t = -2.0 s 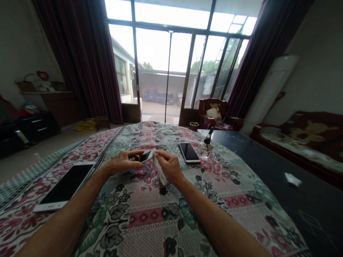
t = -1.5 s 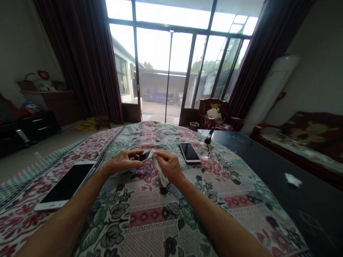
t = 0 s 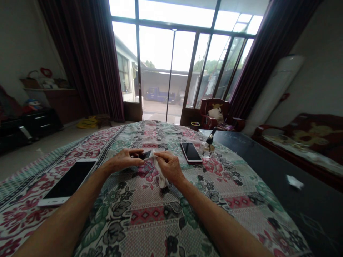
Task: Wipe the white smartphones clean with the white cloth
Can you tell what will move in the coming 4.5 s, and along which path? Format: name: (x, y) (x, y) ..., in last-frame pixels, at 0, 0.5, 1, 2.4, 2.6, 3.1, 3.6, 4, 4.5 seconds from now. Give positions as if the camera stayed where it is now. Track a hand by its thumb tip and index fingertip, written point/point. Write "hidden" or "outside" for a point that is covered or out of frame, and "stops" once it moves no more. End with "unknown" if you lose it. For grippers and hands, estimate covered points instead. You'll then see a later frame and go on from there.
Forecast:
white smartphone: (145, 155) (147, 157) (151, 166) hidden (147, 172) (150, 169) stops
white cloth: (161, 172) (162, 172) (168, 163) (148, 159) (148, 165) (155, 170) (156, 164) (154, 188) (163, 202)
left hand: (144, 161)/(144, 151) (146, 163)/(147, 154) (145, 172)/(156, 153) unknown
right hand: (159, 157)/(153, 154) (161, 158)/(155, 154) (169, 151)/(162, 148) (150, 167)/(141, 166) (153, 173)/(142, 172) (161, 169)/(155, 173) (161, 168)/(152, 171) (160, 185)/(150, 192) (163, 177)/(169, 180)

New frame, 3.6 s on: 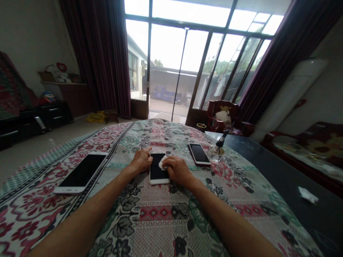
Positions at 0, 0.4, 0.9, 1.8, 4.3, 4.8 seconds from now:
white smartphone: (158, 168) (158, 167) (158, 167) (161, 160) (198, 150) (198, 150)
white cloth: (163, 163) (162, 187) (174, 203) stops
white smartphone: (83, 171) (83, 171) (83, 171) (83, 171) (88, 174) (90, 172)
left hand: (149, 157)/(153, 151) (149, 157)/(153, 149) (151, 160)/(153, 154) (157, 159)/(158, 156) (104, 163)/(102, 151) (102, 167)/(104, 156)
right hand: (169, 168)/(160, 169) (169, 185)/(159, 191) (171, 177)/(176, 180) (174, 175)/(177, 177) (126, 166)/(119, 164) (105, 151)/(103, 159)

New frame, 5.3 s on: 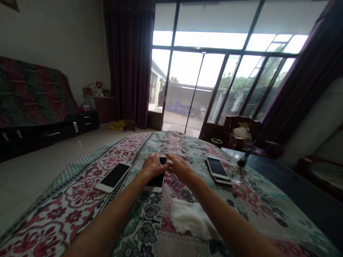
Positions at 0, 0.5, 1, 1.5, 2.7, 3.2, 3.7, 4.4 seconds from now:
white cloth: (192, 218) (192, 218) (192, 218) (192, 218) (195, 217) (186, 200) (188, 184) (180, 166)
white smartphone: (158, 176) (180, 181) stops
left hand: (168, 164)/(159, 158) (189, 171)/(181, 166) unknown

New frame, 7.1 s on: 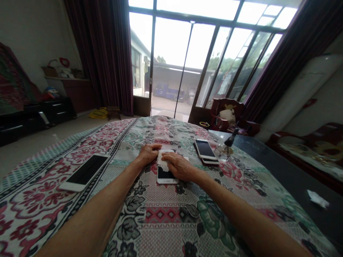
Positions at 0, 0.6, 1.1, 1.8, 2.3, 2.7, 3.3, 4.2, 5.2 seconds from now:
white cloth: (165, 159) (169, 178) (172, 170) (168, 160) (168, 159) (173, 181) (168, 153) (176, 180) (178, 181)
left hand: (159, 153)/(162, 146) (159, 155)/(164, 147) (156, 178)/(160, 153) stops
right hand: (169, 164)/(160, 162) (175, 182)/(166, 182) (176, 175)/(168, 173) (168, 163)/(162, 165) (166, 163)/(159, 165) (174, 186)/(163, 188) (168, 155)/(161, 157) (169, 184)/(164, 190) (170, 182)/(163, 182)

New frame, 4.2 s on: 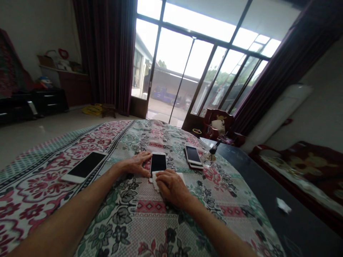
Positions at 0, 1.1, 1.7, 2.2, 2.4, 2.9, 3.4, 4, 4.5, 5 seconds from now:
white cloth: (165, 179) (167, 180) (167, 179) (166, 175) (167, 173) (170, 173) (167, 166) (165, 169) (164, 161) (167, 168)
right hand: (159, 182)/(155, 186) (160, 180)/(154, 180) (160, 181)/(154, 180) (154, 179)/(149, 178) (159, 173)/(153, 171) (161, 173)/(155, 171) (166, 166)/(161, 162) (155, 169)/(150, 169) (164, 159)/(158, 156) (167, 171)/(159, 166)

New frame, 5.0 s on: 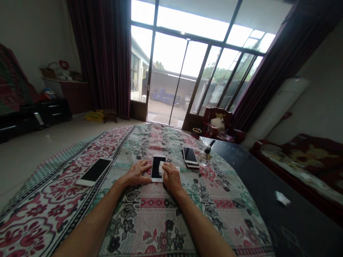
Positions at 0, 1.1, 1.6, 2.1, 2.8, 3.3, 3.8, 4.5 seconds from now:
white cloth: (166, 169) (161, 159) (164, 168) (167, 179) (161, 159) (163, 168) (165, 176) (167, 175)
right hand: (166, 172)/(159, 168) (161, 158)/(155, 158) (165, 168)/(158, 167) (163, 184)/(155, 182) (159, 158)/(154, 158) (158, 168)/(152, 168) (160, 181)/(153, 176) (161, 183)/(152, 176)

